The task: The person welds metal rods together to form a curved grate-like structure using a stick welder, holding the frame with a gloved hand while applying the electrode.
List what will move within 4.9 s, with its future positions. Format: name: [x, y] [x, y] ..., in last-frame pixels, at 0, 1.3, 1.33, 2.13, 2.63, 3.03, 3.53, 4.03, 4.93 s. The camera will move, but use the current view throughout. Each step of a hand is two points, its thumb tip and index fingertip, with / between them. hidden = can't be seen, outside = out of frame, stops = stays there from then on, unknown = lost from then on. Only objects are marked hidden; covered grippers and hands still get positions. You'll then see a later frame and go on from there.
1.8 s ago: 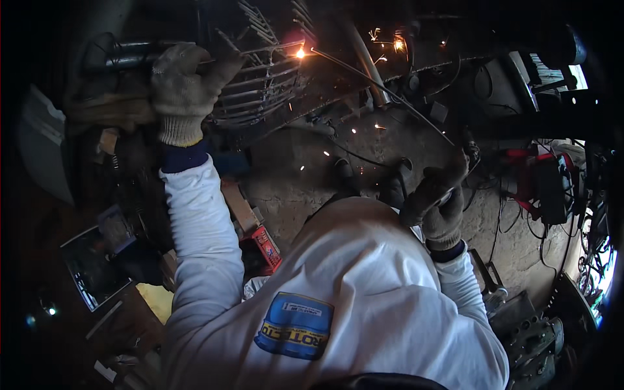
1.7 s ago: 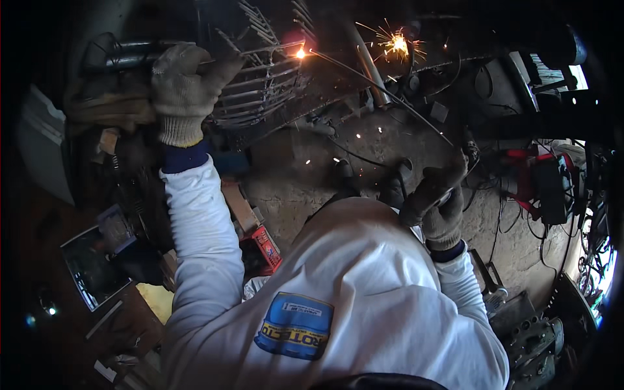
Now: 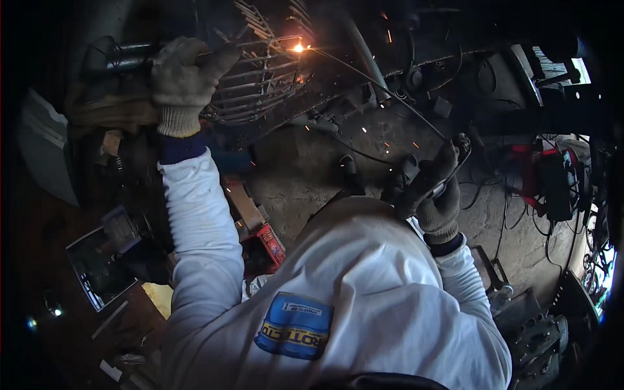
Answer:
curved metal rod grate: [253, 81] [248, 83] [250, 82] [253, 84] [240, 90] [232, 91] stops
left hand: [222, 53]/[209, 47] [211, 54]/[203, 50] [210, 55]/[202, 49] [231, 58]/[200, 65] [207, 57]/[185, 73] [189, 63]/[178, 82] stops
right hand: [417, 195]/[430, 159] [414, 193]/[427, 158] [414, 194]/[427, 158] [410, 200]/[422, 166] [412, 193]/[421, 171] [404, 197]/[409, 167] [399, 197]/[408, 166] [400, 193]/[409, 163] [402, 194]/[413, 161]

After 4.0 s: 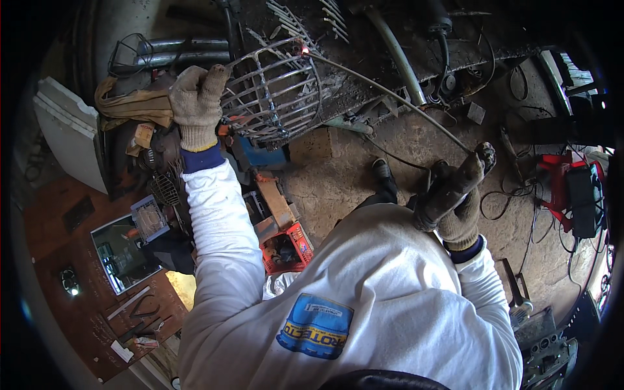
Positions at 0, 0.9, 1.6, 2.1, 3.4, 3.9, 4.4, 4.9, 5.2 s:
curved metal rod grate: [270, 94] [268, 91] [271, 92] [272, 91] [271, 91] [273, 87] [272, 89] [277, 92] [285, 93]
left hand: [225, 66]/[211, 83] [224, 67]/[209, 81] [227, 65]/[212, 79] [227, 62]/[213, 83] [227, 66]/[217, 70] [219, 63]/[214, 61] [230, 57]/[223, 64] [255, 49]/[237, 58] [259, 49]/[255, 49]
right hand: [430, 200]/[441, 170] [432, 201]/[444, 169] [432, 200]/[442, 173] [434, 192]/[442, 170] [433, 192]/[441, 171] [443, 192]/[448, 169] [430, 206]/[444, 166] [435, 205]/[448, 167] [438, 202]/[452, 169]

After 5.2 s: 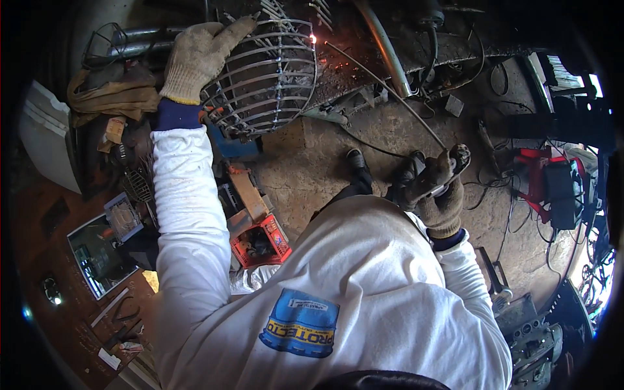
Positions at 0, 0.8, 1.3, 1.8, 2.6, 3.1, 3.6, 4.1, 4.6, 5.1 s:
curved metal rod grate: [261, 78] [274, 89] [274, 90] [274, 90] [273, 87] [273, 88] [269, 92] [277, 85] [270, 79] [268, 77]
welding electrode holder with rod: [433, 177] [424, 178] [421, 173] [420, 171] [421, 171] [421, 167] [422, 167] [443, 167] [453, 170] [455, 167]
left hand: [237, 32]/[232, 33] [282, 28]/[252, 43] [254, 39]/[267, 26] [258, 38]/[262, 26] [276, 29]/[244, 43] [249, 43]/[254, 28] [258, 37]/[253, 34] [275, 41]/[258, 42] [238, 28]/[226, 43] [235, 36]/[225, 42]
right hand: [419, 191]/[433, 158] [414, 188]/[427, 168] [411, 185]/[421, 164] [422, 178]/[413, 168] [413, 184]/[425, 165] [412, 183]/[424, 159] [415, 181]/[412, 171] [430, 181]/[442, 155] [438, 186]/[456, 152] [441, 182]/[458, 152]

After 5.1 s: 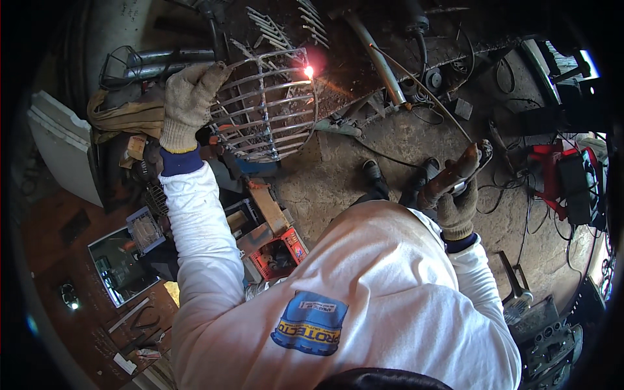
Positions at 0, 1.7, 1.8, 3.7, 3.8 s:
curved metal rod grate: [263, 103] [259, 91] stops
welding electrode holder with rod: [454, 175] [446, 183] [446, 184] [435, 178] [436, 178]
left hand: [227, 69]/[222, 73] [240, 80]/[210, 86] [238, 77]/[210, 87] [222, 79]/[203, 86] [222, 79]/[203, 87]
right hand: [440, 191]/[457, 159] [429, 199]/[442, 164] [428, 198]/[441, 164] [422, 193]/[432, 156] [422, 194]/[432, 156]

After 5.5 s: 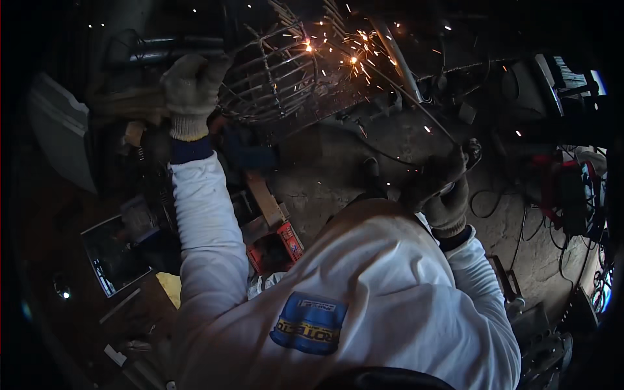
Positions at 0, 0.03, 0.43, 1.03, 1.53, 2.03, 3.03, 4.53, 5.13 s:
welding electrode holder with rod: [442, 176] [439, 177] [430, 173] [429, 170] [441, 173] [429, 170] [429, 176] [429, 175] [423, 171]
left hand: [220, 56]/[210, 63] [222, 56]/[210, 65] [231, 56]/[205, 72] [229, 56]/[204, 71] [228, 55]/[207, 68] [227, 52]/[206, 69] [236, 55]/[209, 68] stops
right hand: [427, 188]/[437, 154] [425, 190]/[436, 155] [415, 190]/[427, 160] [413, 191]/[426, 156] [419, 189]/[435, 150] [413, 190]/[424, 158] [415, 192]/[425, 162] [415, 190]/[428, 159] [410, 191]/[420, 160]

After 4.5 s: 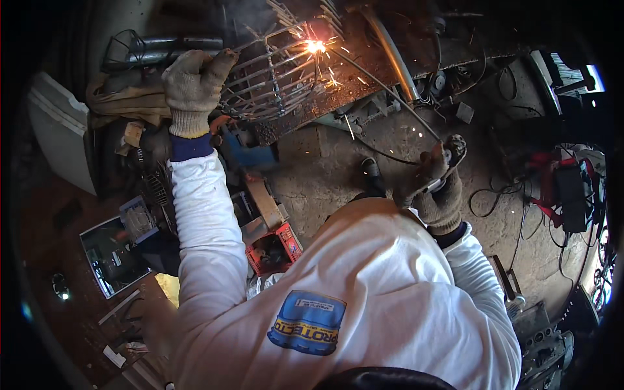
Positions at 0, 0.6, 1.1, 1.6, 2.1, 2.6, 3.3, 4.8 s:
curved metal rod grate: [269, 74] [269, 72] [268, 73] [269, 70] [275, 81] [278, 82] stops
left hand: [238, 54]/[210, 65] [237, 52]/[210, 66] [242, 57]/[209, 66] [225, 46]/[212, 54] [238, 32]/[238, 43] [242, 33]/[238, 47] [239, 38]/[244, 52] [243, 35]/[242, 44]
right hand: [414, 187]/[427, 156] [409, 187]/[419, 157] [412, 186]/[412, 160] [420, 182]/[437, 147] [416, 187]/[429, 160] [410, 185]/[423, 154] [408, 185]/[422, 160] [412, 188]/[419, 163]

